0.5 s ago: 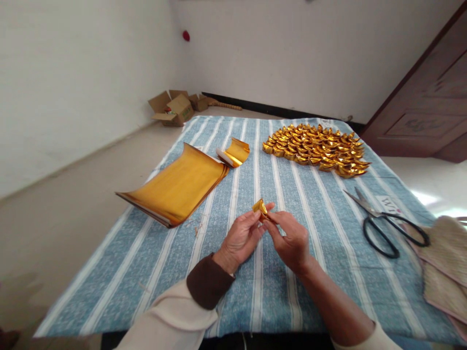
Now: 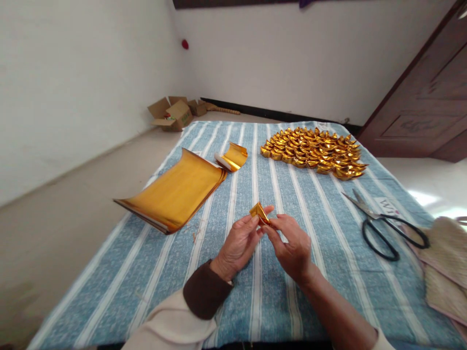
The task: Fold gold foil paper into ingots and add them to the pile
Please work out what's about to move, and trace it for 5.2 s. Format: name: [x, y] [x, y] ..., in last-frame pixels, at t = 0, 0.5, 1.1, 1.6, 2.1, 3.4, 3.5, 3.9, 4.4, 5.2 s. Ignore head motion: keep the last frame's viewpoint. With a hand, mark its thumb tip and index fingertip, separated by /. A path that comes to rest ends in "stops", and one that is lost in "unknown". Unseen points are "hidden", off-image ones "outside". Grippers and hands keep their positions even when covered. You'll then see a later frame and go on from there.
folded gold foil piece: [260, 214] [260, 215] [261, 215] [261, 217] [262, 219] [264, 222] stops
left hand: [261, 216]/[269, 211] [260, 216]/[270, 214] [261, 216]/[270, 213] [263, 217]/[272, 214] [264, 219]/[275, 218] [265, 221]/[275, 222] [265, 221]/[275, 220] [264, 222]/[275, 219] [267, 226]/[274, 228] [269, 226]/[274, 231]
right hand: [268, 226]/[263, 224] [267, 229]/[263, 227] [268, 230]/[265, 228] [266, 231]/[263, 223] [266, 233]/[262, 225] [268, 234]/[262, 238] [268, 234]/[263, 238] [268, 236]/[262, 238] [275, 231]/[263, 236] [270, 231]/[275, 246]

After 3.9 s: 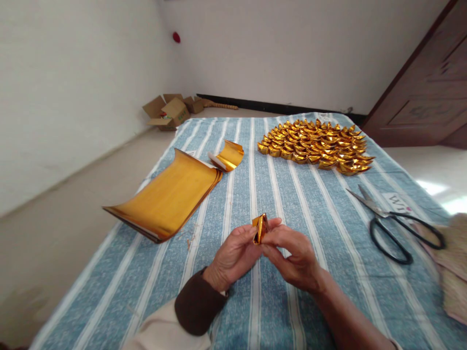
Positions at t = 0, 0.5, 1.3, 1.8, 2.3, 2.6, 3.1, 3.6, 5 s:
folded gold foil piece: [261, 228] [262, 230] [265, 229] [265, 228] [265, 228] [265, 227] [264, 227] [254, 220] [249, 212]
left hand: [262, 228]/[274, 224] [264, 233]/[272, 235] [267, 233]/[272, 239] [268, 233]/[274, 237] [268, 232]/[276, 236] [268, 231]/[276, 236] [267, 229]/[274, 235] [256, 221]/[265, 216] [255, 218]/[264, 210]
right hand: [266, 246]/[259, 248] [273, 240]/[260, 245] [268, 240]/[274, 255] [268, 238]/[269, 252] [267, 239]/[269, 252] [268, 238]/[270, 250] [268, 237]/[264, 246] [264, 231]/[263, 237] [261, 230]/[262, 236]

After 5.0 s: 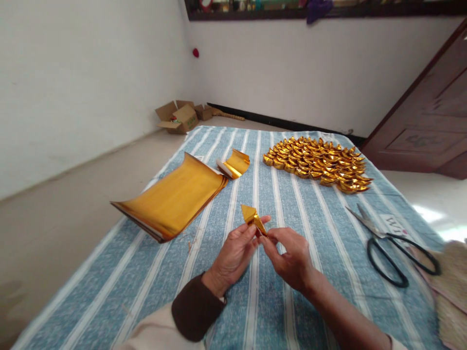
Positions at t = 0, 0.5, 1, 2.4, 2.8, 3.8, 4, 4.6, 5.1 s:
folded gold foil piece: [254, 219] [253, 220] [254, 221] [256, 221] [255, 219] [264, 230] [264, 229] [263, 231] [259, 232]
left hand: [259, 225]/[268, 218] [258, 226]/[266, 221] [259, 227]/[267, 223] [261, 227]/[269, 226] [261, 227]/[268, 228] [265, 235]/[271, 230] [264, 236]/[268, 229] [255, 225]/[265, 228] [258, 229]/[261, 230]
right hand: [264, 238]/[264, 244] [265, 237]/[261, 245] [265, 237]/[263, 246] [266, 238]/[262, 243] [268, 235]/[267, 228] [272, 236]/[267, 237] [272, 237]/[265, 239] [272, 243]/[260, 241] [265, 245]/[259, 244]

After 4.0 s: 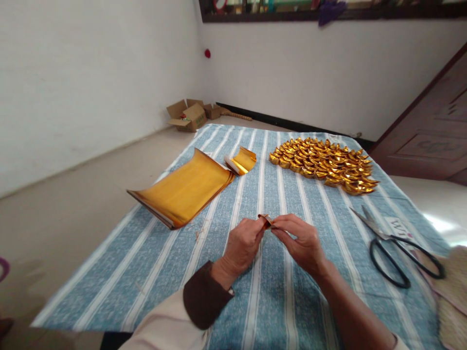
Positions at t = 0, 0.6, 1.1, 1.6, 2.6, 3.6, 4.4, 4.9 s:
left hand: [267, 228]/[272, 222] [259, 217]/[268, 221] [261, 222]/[265, 222] [265, 223]/[267, 228] [272, 225]/[273, 231] [273, 225]/[275, 233] stops
right hand: [275, 229]/[268, 230] [275, 234]/[264, 232] [268, 236]/[262, 235] [267, 228]/[268, 234] [271, 224]/[271, 233] [271, 223]/[272, 233] [270, 224]/[272, 234] [273, 222]/[273, 231]

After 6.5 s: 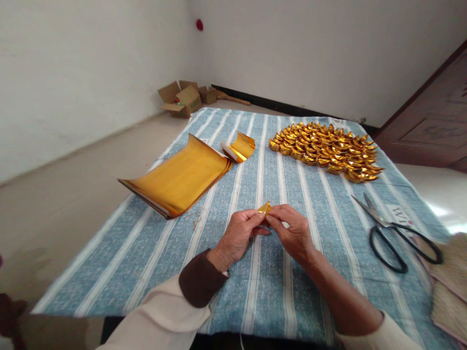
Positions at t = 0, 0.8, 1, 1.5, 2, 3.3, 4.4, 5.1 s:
folded gold foil piece: [265, 210] [263, 211] [263, 211] [263, 209] [263, 211] [262, 214] [264, 222] [264, 222]
left hand: [269, 214]/[272, 220] [263, 211]/[266, 215] [261, 210]/[263, 213] [261, 210]/[264, 210] [262, 212]/[263, 212] [257, 209]/[256, 205] [265, 217]/[266, 216] [264, 217]/[266, 217]
right hand: [269, 217]/[262, 219] [266, 220]/[264, 211] [268, 220]/[266, 212] [272, 218]/[265, 209] [273, 220]/[266, 214] [273, 221]/[265, 222] [274, 224]/[272, 234] [273, 223]/[271, 233]

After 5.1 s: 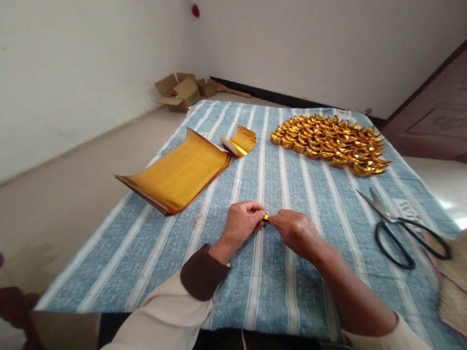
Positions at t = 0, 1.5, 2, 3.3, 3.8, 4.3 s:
right hand: [275, 219]/[273, 229] [275, 216]/[272, 227] [273, 212]/[271, 218] [276, 214]/[270, 217] [276, 214]/[269, 215] [275, 213]/[266, 214]

